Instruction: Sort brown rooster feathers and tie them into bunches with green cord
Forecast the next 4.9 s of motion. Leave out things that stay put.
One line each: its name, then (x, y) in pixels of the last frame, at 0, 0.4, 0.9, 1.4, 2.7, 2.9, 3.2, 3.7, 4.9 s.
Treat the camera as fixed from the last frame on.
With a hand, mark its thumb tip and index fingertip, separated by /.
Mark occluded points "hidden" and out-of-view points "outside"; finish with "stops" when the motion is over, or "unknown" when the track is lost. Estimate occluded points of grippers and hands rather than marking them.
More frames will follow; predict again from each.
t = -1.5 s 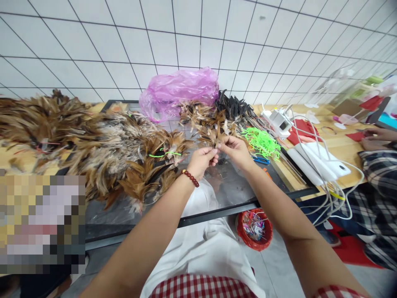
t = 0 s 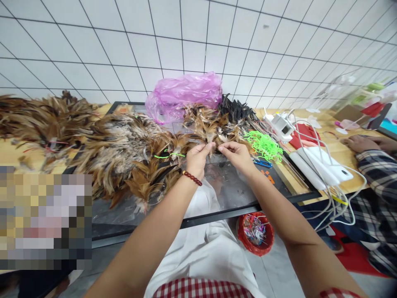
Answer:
small bunch of brown feathers: (210, 135) (213, 135) (213, 139) (216, 137) (223, 143) (223, 143) (214, 138) (222, 143) (226, 141)
left hand: (214, 143)/(214, 143) (218, 145)/(217, 146) (218, 148)/(215, 151) (220, 145)/(218, 150) (225, 156)/(227, 158) (227, 155)/(228, 159) (218, 147)/(219, 150) (227, 157)/(226, 160) (229, 155)/(227, 160)
right hand: (218, 148)/(219, 149) (219, 150)/(220, 153) (219, 150)/(218, 151) (219, 147)/(219, 148) (221, 150)/(226, 155) (221, 149)/(225, 155) (214, 158)/(219, 135) (224, 155)/(221, 157) (228, 150)/(225, 152)

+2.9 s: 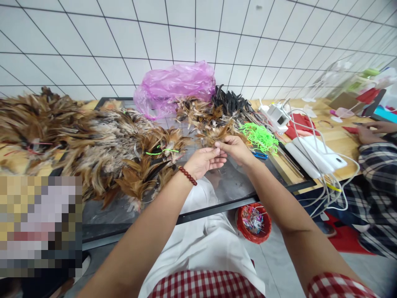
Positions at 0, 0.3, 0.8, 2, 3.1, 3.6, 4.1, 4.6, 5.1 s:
small bunch of brown feathers: (216, 137) (207, 132) (216, 137) (219, 135) (196, 128) (198, 128) (209, 135) (215, 135) (203, 129)
left hand: (221, 149)/(222, 153) (212, 141)/(213, 144) (221, 151)/(220, 154) (222, 149)/(220, 154) (198, 137)/(201, 143) (202, 139)/(205, 144) (216, 143)/(215, 150) (220, 145)/(217, 153) (207, 137)/(207, 143)
right hand: (215, 143)/(220, 149) (209, 152)/(212, 129) (218, 149)/(215, 151) (221, 144)/(218, 146) (223, 138)/(225, 141) (223, 138)/(226, 141) (213, 144)/(215, 145) (215, 146)/(217, 151) (216, 145)/(218, 145)

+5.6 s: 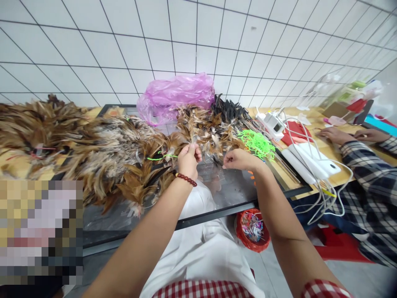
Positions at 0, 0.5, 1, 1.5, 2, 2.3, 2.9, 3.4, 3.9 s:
small bunch of brown feathers: (193, 134) (194, 135) (194, 135) (206, 138) (209, 140) (208, 138) (212, 139) (215, 139) (193, 130)
dark brown feather: (217, 163) (216, 162) (214, 141) (211, 141) hidden hidden hidden hidden hidden
left hand: (196, 141)/(198, 147) (197, 143)/(199, 148) (197, 144)/(200, 148) (213, 147)/(213, 152) (212, 148)/(215, 153) (213, 147)/(215, 152) (217, 151)/(215, 155) (221, 151)/(221, 158) (197, 138)/(199, 143)
right hand: (224, 169)/(227, 168) (218, 170)/(222, 162) (215, 146)/(219, 149) (211, 147)/(214, 149) (217, 141)/(218, 144) (213, 145)/(215, 146) (216, 150)/(216, 155) (214, 147)/(220, 155) (217, 161)/(213, 160)

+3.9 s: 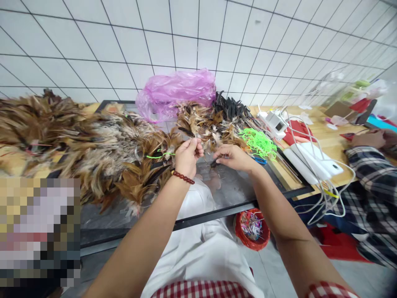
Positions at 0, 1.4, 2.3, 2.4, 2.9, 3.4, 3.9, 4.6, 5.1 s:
small bunch of brown feathers: (194, 128) (198, 132) (194, 131) (196, 132) (208, 140) (197, 132) (210, 140) (188, 128) (191, 129)
left hand: (198, 136)/(200, 142) (204, 142)/(206, 146) (197, 139)/(200, 143) (201, 141)/(203, 144) (211, 154)/(211, 161) (201, 143)/(203, 148) (212, 151)/(213, 156) (194, 136)/(197, 140) (196, 138)/(198, 142)
right hand: (218, 160)/(214, 159) (223, 139)/(223, 141) (214, 156)/(210, 156) (216, 151)/(213, 152) (213, 151)/(212, 151) (216, 162)/(215, 164) (217, 150)/(218, 150) (216, 144)/(211, 141) (222, 139)/(221, 140)

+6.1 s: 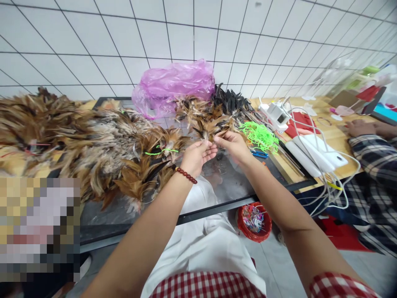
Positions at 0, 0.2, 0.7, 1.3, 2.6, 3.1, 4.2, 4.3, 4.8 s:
small bunch of brown feathers: (207, 130) (207, 131) (207, 132) (213, 134) (183, 124) (207, 134) (210, 135) (210, 134) (192, 125)
left hand: (209, 141)/(211, 145) (209, 141)/(212, 145) (213, 143)/(213, 146) (218, 146)/(217, 151) (188, 131)/(191, 136) (206, 144)/(210, 147) (215, 147)/(214, 151) (216, 146)/(214, 151) (199, 135)/(200, 139)
right hand: (214, 139)/(215, 138) (214, 140)/(215, 139) (211, 144)/(213, 134) (215, 149)/(212, 150) (203, 150)/(205, 149) (214, 145)/(212, 146) (212, 143)/(215, 147) (213, 141)/(216, 144) (222, 147)/(216, 145)

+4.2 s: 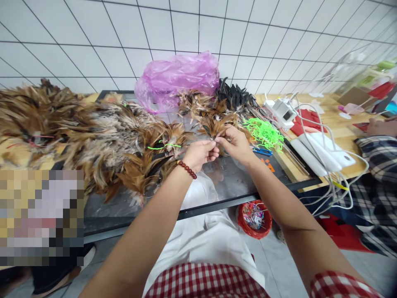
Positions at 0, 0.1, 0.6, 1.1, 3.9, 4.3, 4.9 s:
small bunch of brown feathers: (214, 130) (214, 129) (195, 120) (207, 127) (217, 131) (210, 129) (204, 124)
left hand: (219, 142)/(218, 146) (219, 141)/(218, 147) (202, 130)/(204, 134) (212, 137)/(213, 141) (217, 140)/(217, 145) (212, 136)/(213, 143) (207, 132)/(208, 138)
right hand: (215, 138)/(219, 142) (217, 137)/(219, 140) (225, 142)/(219, 141) (218, 138)/(223, 139) unknown

